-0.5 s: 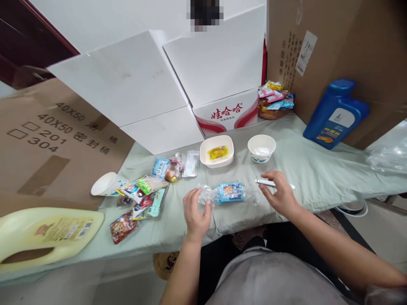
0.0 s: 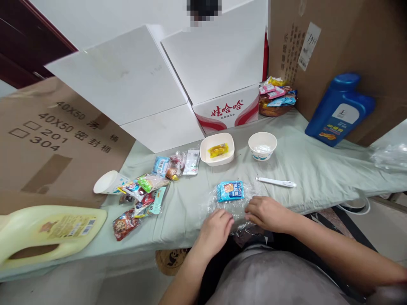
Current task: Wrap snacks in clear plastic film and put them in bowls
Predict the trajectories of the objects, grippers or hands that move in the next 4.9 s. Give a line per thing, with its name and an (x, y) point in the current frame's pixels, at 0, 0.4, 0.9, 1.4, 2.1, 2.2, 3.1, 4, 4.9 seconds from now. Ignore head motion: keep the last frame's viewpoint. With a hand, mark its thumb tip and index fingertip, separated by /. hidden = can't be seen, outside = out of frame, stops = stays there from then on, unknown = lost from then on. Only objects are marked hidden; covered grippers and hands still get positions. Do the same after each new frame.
blue snack packet: (230, 191) (224, 192) (225, 177) (217, 152) (219, 157) stops
clear plastic film sheet: (230, 209) (232, 214) (237, 208) (238, 202) (231, 201) (232, 201) (221, 188) (220, 192) (221, 192)
left hand: (232, 222)/(233, 223) (226, 200)/(216, 181) (228, 201)/(216, 181) (229, 202)/(221, 183) (215, 227)/(215, 211) (214, 234)/(216, 219) (192, 196)/(192, 195) (187, 200)/(187, 198) (221, 209)/(215, 189)
right hand: (246, 218)/(249, 217) (229, 204)/(224, 189) (234, 178)/(225, 170) (223, 157)/(216, 152) (268, 235)/(250, 208) (269, 223)/(254, 208) (244, 171)/(243, 173) (244, 177)/(245, 180) (233, 206)/(227, 187)

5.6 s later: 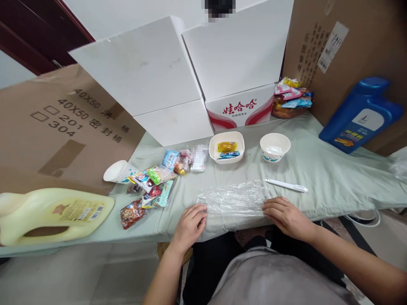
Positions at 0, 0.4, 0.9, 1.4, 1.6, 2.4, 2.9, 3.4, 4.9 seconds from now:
clear plastic film sheet: (233, 198) (235, 198) (235, 198) (234, 197) (252, 203) (237, 186) (240, 188) (240, 185) (242, 190)
left hand: (203, 217)/(208, 217) (204, 200)/(206, 199) (218, 199)/(216, 189) (247, 217)/(243, 201) (259, 230)/(259, 210) (252, 224)/(252, 203) (234, 190)/(235, 187) (237, 187)/(238, 185) (236, 192)/(238, 175)
right hand: (269, 215)/(261, 215) (265, 194)/(264, 194) (251, 204)/(249, 188) (267, 215)/(257, 200) (276, 224)/(268, 223) (235, 175)/(234, 176) (234, 177)/(234, 176) (244, 187)/(242, 181) (243, 184)/(245, 183)

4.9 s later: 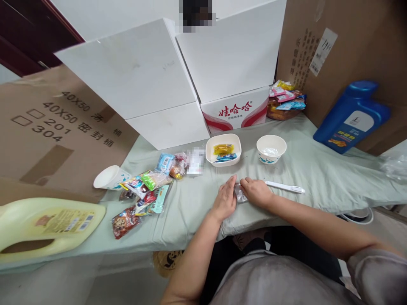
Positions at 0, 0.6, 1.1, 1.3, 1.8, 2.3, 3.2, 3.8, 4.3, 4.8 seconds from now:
clear plastic film sheet: (240, 193) (243, 190) (264, 143) hidden hidden hidden hidden hidden hidden hidden
white snack packet: (196, 162) (196, 162) (196, 162) (196, 162) (196, 162) (198, 163) (242, 197) (234, 200) stops
clear plastic film sheet: (196, 162) (196, 162) (196, 162) (196, 162) (196, 162) (198, 163) (247, 197) (233, 199) (233, 199) (240, 211)
left hand: (234, 195)/(236, 177) (238, 194)/(237, 186) (231, 191)/(236, 187) (232, 191)/(237, 187) (217, 179)/(217, 171) (198, 178)/(199, 167) (234, 199)/(234, 190) (213, 203)/(213, 201) (230, 215)/(232, 210) (225, 222)/(229, 224)
right hand: (241, 186)/(243, 186) (247, 181)/(244, 179) (266, 151)/(260, 149) (263, 152)/(266, 153) (271, 171)/(270, 171) unknown

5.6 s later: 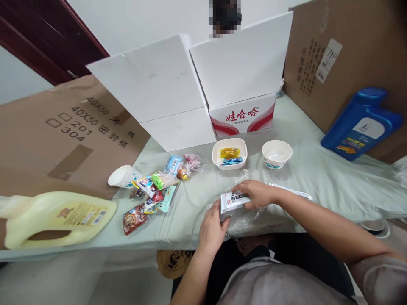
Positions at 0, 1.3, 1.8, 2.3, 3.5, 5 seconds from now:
white snack packet: (234, 200) (230, 144) stops
clear plastic film sheet: (240, 213) (239, 215) (245, 213) (239, 211) (237, 195) (237, 204)
left hand: (225, 218)/(221, 199) (221, 211)/(220, 204) (229, 231)/(231, 223) (206, 224)/(213, 224) (210, 193)/(205, 186) (213, 222)/(219, 219)
right hand: (246, 207)/(232, 191) (254, 225)/(247, 208) (253, 197)/(250, 183) (266, 224)/(259, 224) (263, 187)/(263, 175) (269, 228)/(260, 210)

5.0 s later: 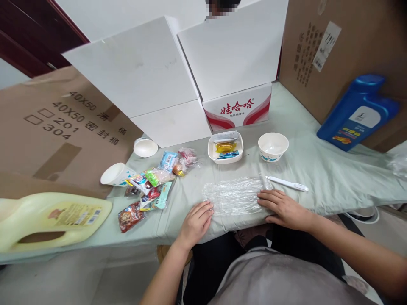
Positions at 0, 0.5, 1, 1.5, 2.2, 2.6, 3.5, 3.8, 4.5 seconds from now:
clear plastic film sheet: (234, 197) (237, 194) (235, 193) (236, 198) (246, 189) (242, 189) (243, 185) (241, 185) (238, 183)
left hand: (210, 216)/(216, 213) (209, 194)/(212, 192) (228, 199)/(227, 186) (243, 207)/(241, 195) (254, 227)/(245, 191) (254, 225)/(251, 199) (237, 188)/(238, 187) (237, 188)/(240, 183) (232, 187)/(234, 172)
right hand: (266, 219)/(257, 203) (263, 188)/(262, 189) (245, 204)/(242, 185) (265, 220)/(256, 204) (239, 181)/(237, 180) (232, 178)/(233, 177) (242, 169)/(243, 164) (246, 205)/(242, 199) (238, 175)/(239, 176)

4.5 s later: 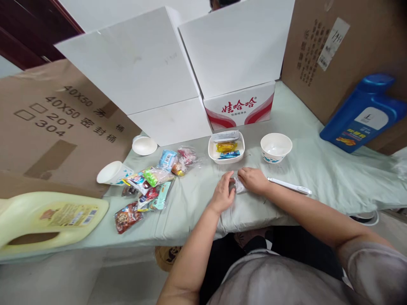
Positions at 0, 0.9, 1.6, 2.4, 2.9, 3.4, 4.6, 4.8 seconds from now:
clear plastic film sheet: (238, 184) (244, 174) hidden hidden hidden hidden hidden hidden
red snack packet in clear film: (187, 157) (187, 157) (187, 157) (215, 175) (220, 181) (230, 190) (244, 176) (243, 176)
left hand: (233, 189)/(235, 173) (235, 189)/(236, 179) (220, 180)/(219, 168) (212, 174)/(209, 164) (217, 183)/(215, 178) (235, 199)/(226, 182) (197, 182)/(195, 181) (213, 185)/(213, 178)
right hand: (238, 176)/(239, 177) (250, 175)/(243, 175) (262, 152)/(264, 148) (265, 156)/(266, 154) (273, 156)/(271, 152) (243, 194)/(239, 190) (271, 171)/(270, 163) (253, 185)/(248, 182)

